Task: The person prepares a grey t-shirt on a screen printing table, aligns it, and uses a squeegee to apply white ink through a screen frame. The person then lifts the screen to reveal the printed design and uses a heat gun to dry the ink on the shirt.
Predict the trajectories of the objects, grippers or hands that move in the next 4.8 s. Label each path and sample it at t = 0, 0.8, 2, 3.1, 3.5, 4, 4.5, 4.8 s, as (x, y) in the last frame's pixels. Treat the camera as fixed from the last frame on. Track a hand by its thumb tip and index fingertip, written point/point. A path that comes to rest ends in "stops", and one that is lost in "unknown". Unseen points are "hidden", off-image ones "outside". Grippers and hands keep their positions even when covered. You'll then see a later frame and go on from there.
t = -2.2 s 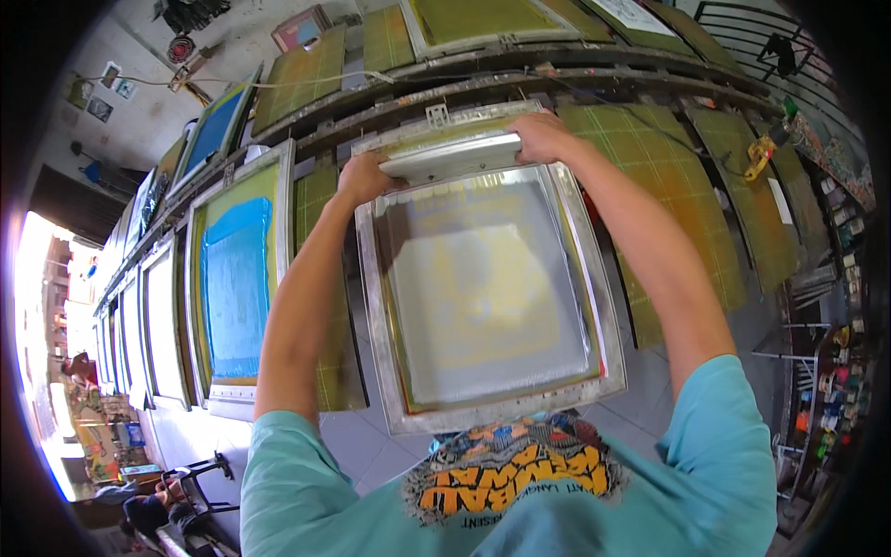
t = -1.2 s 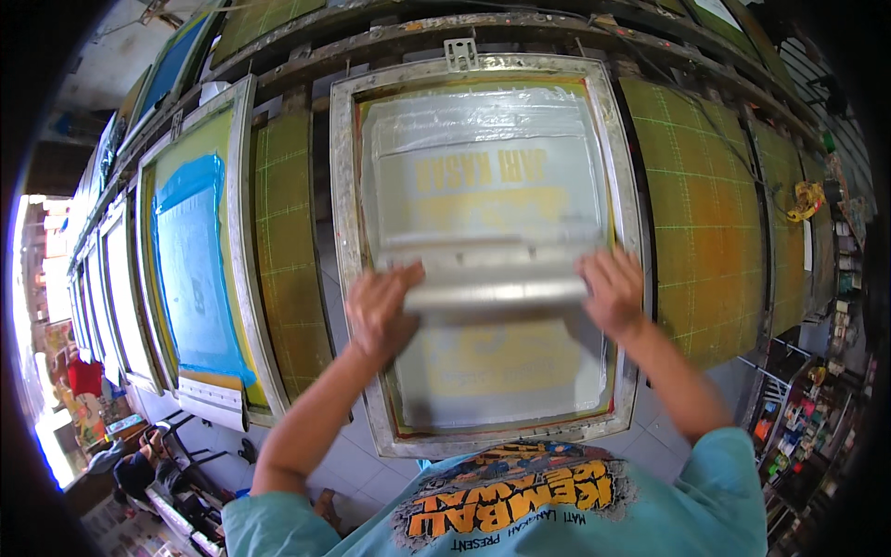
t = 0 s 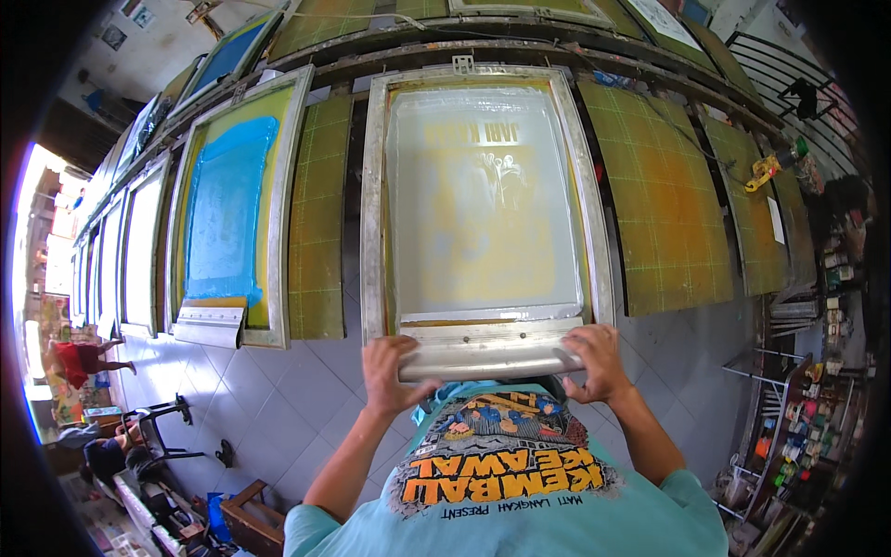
aluminium squeegee: (490, 351) (497, 355) (372, 459) (252, 486) (197, 451) (153, 421) (122, 391) (108, 377)
screen frame with white ink: (483, 209) (487, 209) (266, 316) (177, 407) (134, 384) (118, 362) (107, 337) (93, 335)
left hand: (431, 368)/(409, 341) (365, 325)/(371, 343) (233, 475)/(239, 464) (198, 501)/(197, 497) (164, 475)/(171, 475) (130, 444)/(139, 438) (110, 404)/(118, 407) (96, 398)/(104, 397)
right hand: (567, 374)/(571, 340) (614, 291)/(623, 290) (418, 353)/(436, 309) (207, 423)/(226, 399) (150, 384)/(163, 362) (130, 350)/(141, 338) (112, 326)/(126, 317) (101, 314)/(112, 307)

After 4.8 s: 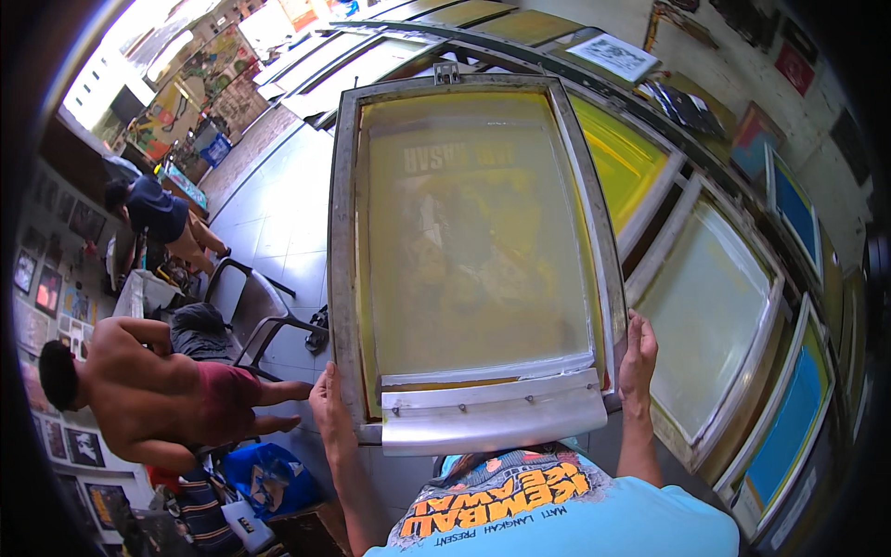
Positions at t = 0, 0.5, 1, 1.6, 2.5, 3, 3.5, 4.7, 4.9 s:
aluminium squeegee: (494, 415) (363, 301) (305, 222) (336, 167) (369, 165) (370, 163) (370, 163) hidden hidden
screen frame with white ink: (476, 251) (353, 187) (336, 135) (397, 101) (428, 112) (426, 110) (495, 129) stops
left hand: (330, 368)/(350, 370) (252, 279)/(270, 280) (241, 188)/(255, 192) (308, 119)/(312, 132) (356, 121)/(356, 129) (355, 116)/(356, 120) (354, 109)/(363, 98) (470, 486)/(474, 485) (513, 544)/(515, 539)
right hand: (637, 318)/(627, 312) (488, 210)/(491, 229) (426, 172)/(432, 187) (431, 167)/(440, 188) (450, 165)/(462, 189) (446, 160)/(462, 185) (409, 163)/(428, 171) (450, 527)/(456, 523) outside

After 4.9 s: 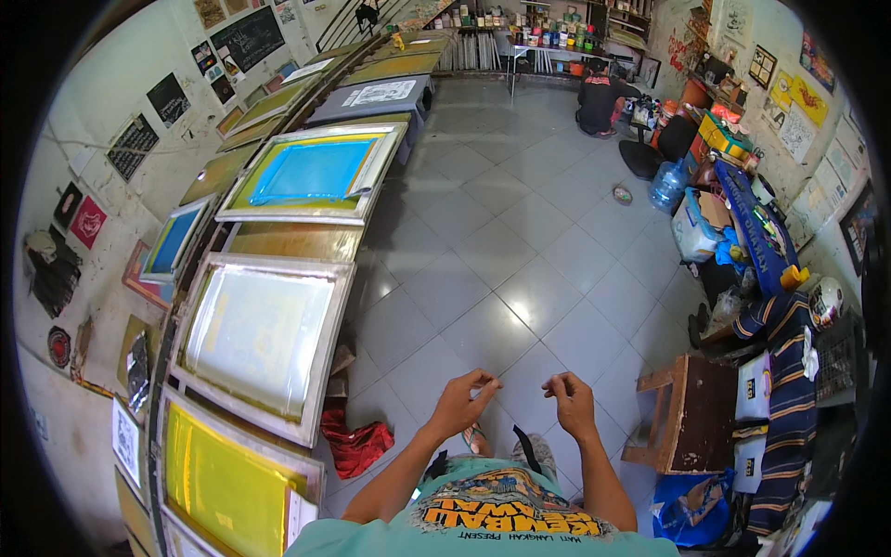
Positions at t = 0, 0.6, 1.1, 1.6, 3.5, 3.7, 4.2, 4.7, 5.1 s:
left hand: (496, 386)/(495, 384) (543, 218)/(540, 232) (501, 136)/(503, 143) (501, 84)/(500, 88) (420, 54)/(421, 58) (425, 56)/(425, 60) (422, 54)/(419, 59) (417, 52)/(404, 64) (424, 72)/(418, 80)
right hand: (556, 377)/(549, 385) (595, 222)/(589, 241) (548, 132)/(547, 143) (542, 108)/(541, 115) (395, 54)/(391, 60) (393, 55)/(389, 60) (393, 46)/(389, 47) (421, 40)/(407, 42) (417, 41)/(409, 46)

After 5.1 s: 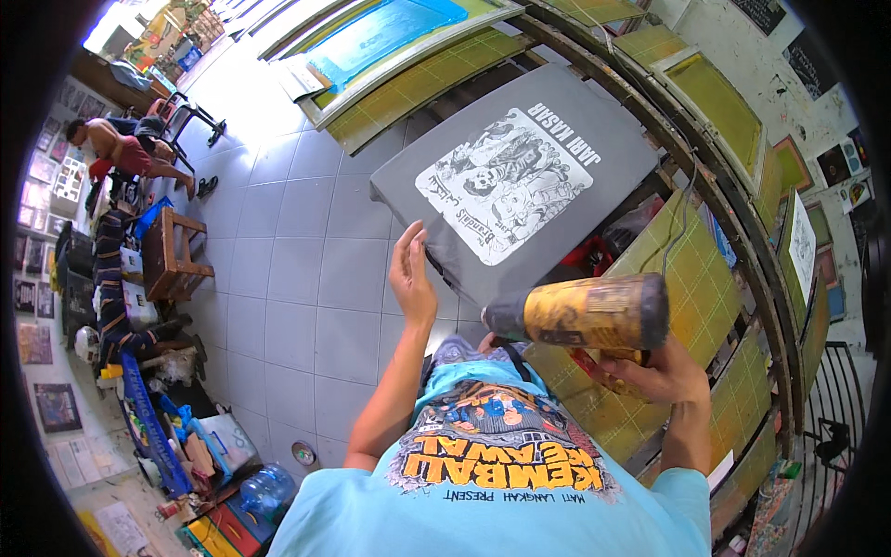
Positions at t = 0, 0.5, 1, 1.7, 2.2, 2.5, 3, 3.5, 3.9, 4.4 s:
yellow heat gun: (585, 315) (527, 232) (517, 223) (515, 229) (522, 228) (529, 232) (539, 228) (531, 229) (529, 225) (512, 223)
left hand: (412, 239)/(415, 222) (438, 244)/(431, 222) (443, 239)/(430, 208) (449, 208)/(429, 183) stops
right hand: (605, 369)/(603, 322) (549, 290)/(548, 273) (537, 279)/(542, 267) (532, 277)/(533, 259) (540, 282)/(542, 263) (546, 286)/(550, 267) (555, 285)/(559, 265) (550, 286)/(557, 266) (549, 282)/(551, 265) (538, 281)/(539, 264)

